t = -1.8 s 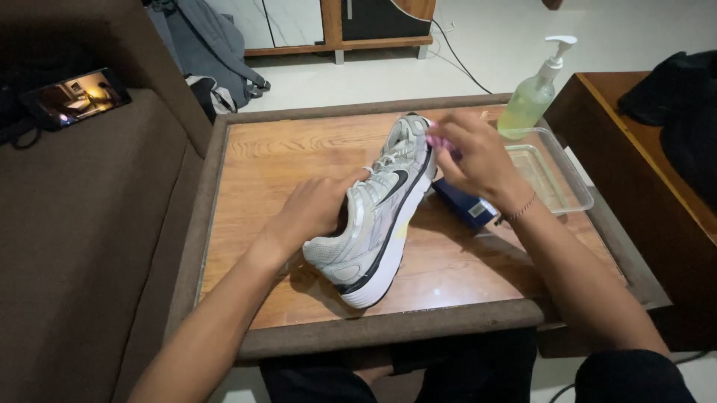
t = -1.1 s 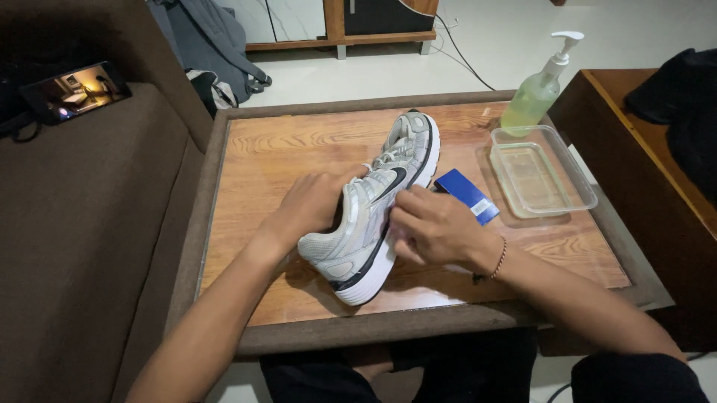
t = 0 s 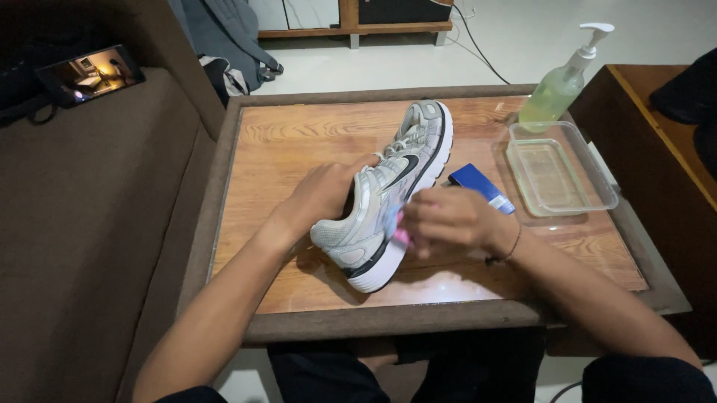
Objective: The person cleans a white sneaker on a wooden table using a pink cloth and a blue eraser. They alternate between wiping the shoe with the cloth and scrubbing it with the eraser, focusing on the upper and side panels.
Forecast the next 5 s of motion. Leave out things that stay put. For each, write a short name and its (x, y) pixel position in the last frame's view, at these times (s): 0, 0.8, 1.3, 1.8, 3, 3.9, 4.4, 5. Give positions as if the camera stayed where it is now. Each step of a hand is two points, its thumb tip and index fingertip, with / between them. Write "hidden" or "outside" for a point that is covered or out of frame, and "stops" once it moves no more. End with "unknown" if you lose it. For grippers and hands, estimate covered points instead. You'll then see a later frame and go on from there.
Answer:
pink and light blue cloth: (399, 228) (394, 258) (449, 214) (403, 200) (430, 203) (407, 213) (411, 229) (433, 188)
right hand: (414, 250)/(409, 233) (409, 276)/(402, 264) (437, 210)/(435, 217) (404, 207)/(410, 203) (418, 211)/(418, 194) (398, 224)/(392, 219) (401, 253)/(395, 246) (422, 191)/(421, 187)

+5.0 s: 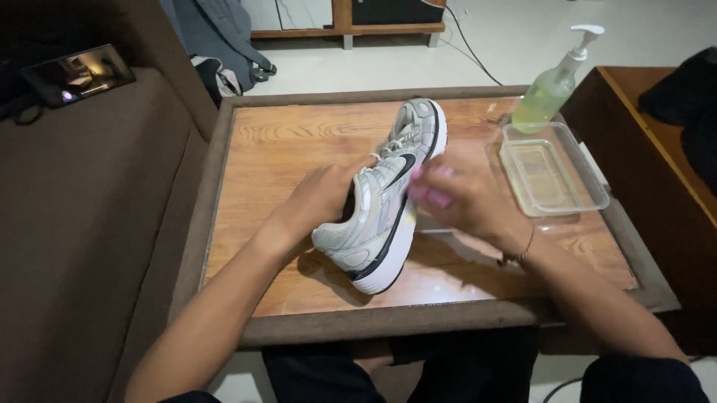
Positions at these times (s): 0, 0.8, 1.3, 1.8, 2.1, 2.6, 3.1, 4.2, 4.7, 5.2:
pink and light blue cloth: (428, 190) (434, 176) (479, 110) (440, 154) (421, 205) (445, 111) (414, 173) (421, 172) (424, 197) (419, 194)
right hand: (417, 193)/(416, 189) (425, 181)/(422, 177) (466, 109)/(463, 100) (435, 153)/(434, 145) (423, 215)/(419, 201) (438, 111)/(434, 106) (416, 190)/(414, 175) (414, 188)/(422, 189) (409, 202)/(420, 197) (413, 191)/(417, 193)

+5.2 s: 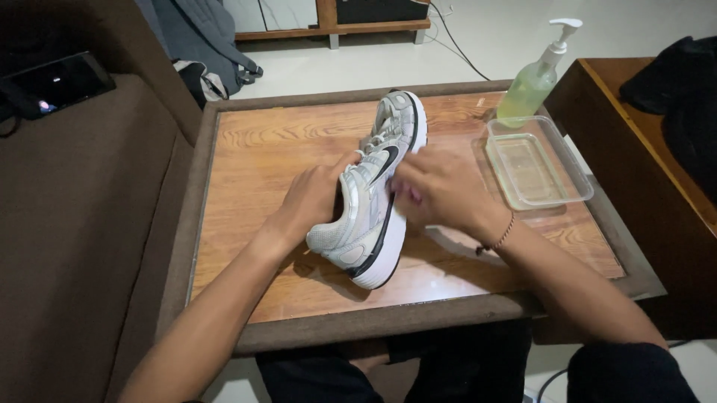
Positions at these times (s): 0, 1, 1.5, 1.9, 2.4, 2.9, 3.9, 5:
pink and light blue cloth: (408, 193) (411, 203) (388, 226) (397, 197) (396, 217) (387, 261) (456, 126) (467, 148)
blue block-shaped eraser brush: (459, 198) (459, 198) (459, 198) (459, 198) (459, 198) (459, 198) (459, 198) (619, 108)
left hand: (336, 199)/(361, 160) (335, 198)/(361, 161) (336, 198)/(364, 159) (340, 199)/(370, 161) (341, 195)/(368, 160) (339, 195)/(364, 162) (344, 200)/(362, 168) (350, 197)/(357, 174)
right hand: (402, 189)/(405, 191) (394, 210)/(383, 178) (374, 230)/(381, 227) (390, 191)/(391, 193) (381, 237)/(386, 233) (379, 282)/(395, 279) (447, 131)/(445, 117) (524, 143)/(525, 107)

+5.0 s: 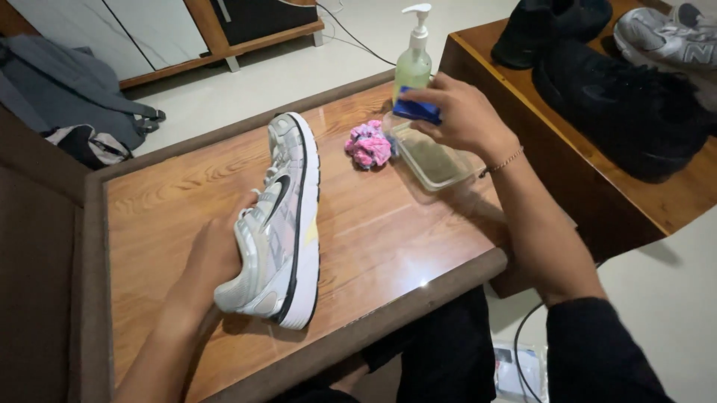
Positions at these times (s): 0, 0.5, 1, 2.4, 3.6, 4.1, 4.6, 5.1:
blue block-shaped eraser brush: (418, 109) (430, 123) (430, 120) (308, 228) (308, 249) (315, 266) (315, 252) (319, 242)
right hand: (414, 128)/(404, 94) (429, 142)/(419, 125) (428, 140)/(421, 120) (317, 252)/(297, 245) (326, 269)/(309, 259) (330, 287)/(311, 281) (336, 278)/(314, 267) (333, 264)/(314, 257)

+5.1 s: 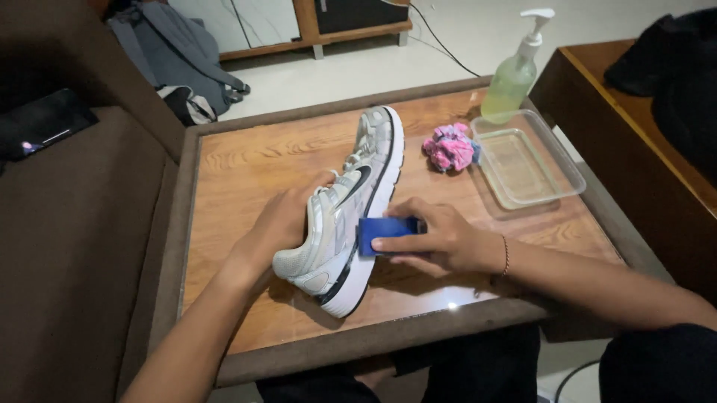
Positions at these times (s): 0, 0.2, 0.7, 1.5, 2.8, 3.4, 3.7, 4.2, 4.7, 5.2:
blue block-shaped eraser brush: (389, 235) (396, 208) (443, 157) (526, 125) (358, 253) (388, 220) (384, 246) (392, 217) (398, 197) (441, 164)
right hand: (395, 260)/(378, 248) (383, 215)/(389, 206) (424, 187)/(409, 176) (516, 141)/(504, 122) (382, 274)/(362, 262) (397, 241)/(380, 228) (389, 263)/(370, 253) (393, 240)/(379, 227) (405, 216)/(388, 197) (442, 179)/(431, 138)

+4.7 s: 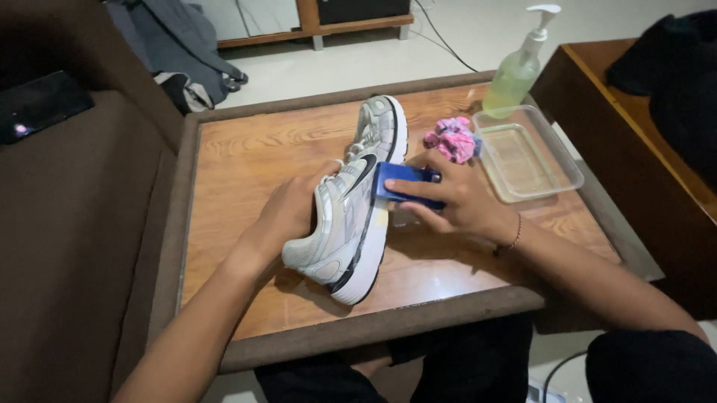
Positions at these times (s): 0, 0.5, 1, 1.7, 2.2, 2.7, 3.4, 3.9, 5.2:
pink and light blue cloth: (451, 139) (451, 139) (451, 139) (437, 140) (395, 176) (382, 227) (368, 246) (380, 221) (387, 212)
blue block-shaped eraser brush: (408, 184) (451, 151) (423, 198) stops
left hand: (329, 211)/(347, 172) (328, 209)/(342, 174) (325, 206)/(342, 174) (324, 207)/(341, 174) (326, 207)/(342, 173) (328, 205)/(341, 174) (322, 210)/(342, 168) (318, 209)/(341, 172) (311, 206)/(340, 165)
right hand: (407, 206)/(391, 187) (445, 171)/(435, 129) (447, 152)/(444, 131) (430, 156)/(431, 149) (394, 211)/(381, 200) (390, 258)/(369, 241) (382, 297)/(349, 290) (381, 251)/(368, 251) (394, 242)/(375, 241)

